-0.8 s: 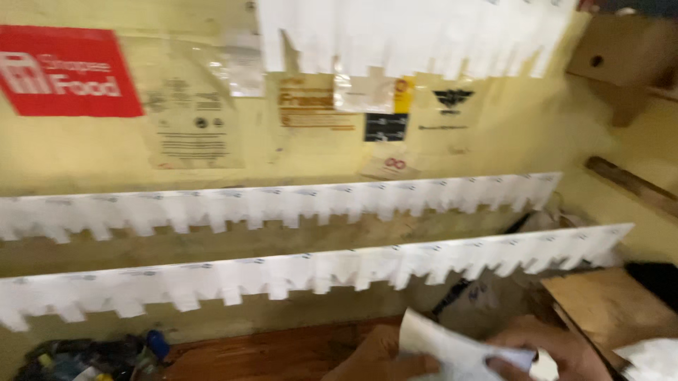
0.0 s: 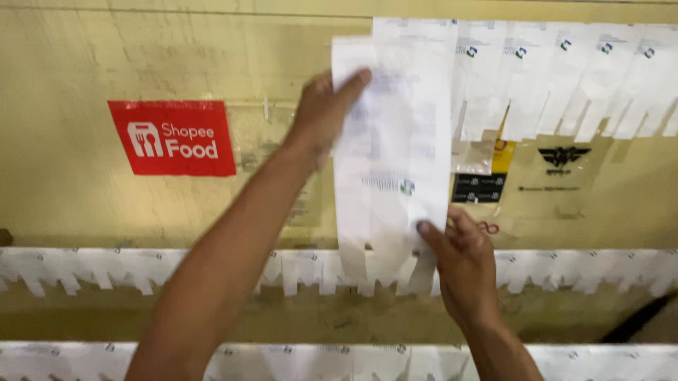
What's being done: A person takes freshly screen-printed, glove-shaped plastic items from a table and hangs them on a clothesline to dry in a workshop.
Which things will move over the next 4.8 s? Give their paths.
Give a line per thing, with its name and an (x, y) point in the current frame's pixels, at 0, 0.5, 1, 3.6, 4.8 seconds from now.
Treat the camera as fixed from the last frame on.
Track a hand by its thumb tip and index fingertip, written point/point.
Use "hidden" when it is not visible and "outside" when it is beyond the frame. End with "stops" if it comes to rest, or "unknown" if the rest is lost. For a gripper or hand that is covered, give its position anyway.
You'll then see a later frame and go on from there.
white printed plastic bag: (390, 164) (373, 46) (381, 64) hidden hidden
right hand: (424, 228)/(425, 215) (400, 80)/(406, 78) (408, 70)/(418, 68) outside outside

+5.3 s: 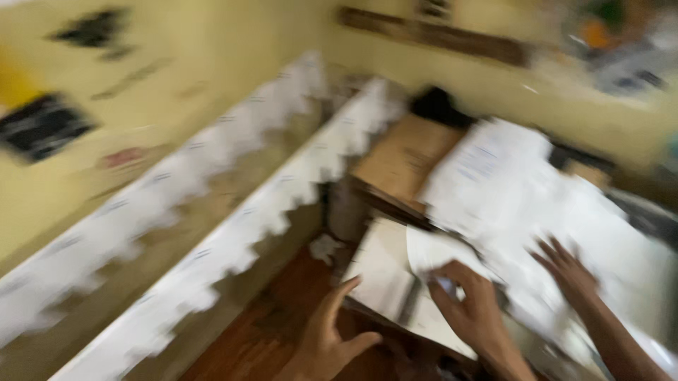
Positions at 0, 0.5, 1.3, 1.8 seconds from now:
white printed plastic bag: (445, 259) (259, 306) outside outside
left hand: (375, 345)/(358, 291) outside unknown
right hand: (512, 307)/(488, 262) (331, 206)/(317, 198) outside outside

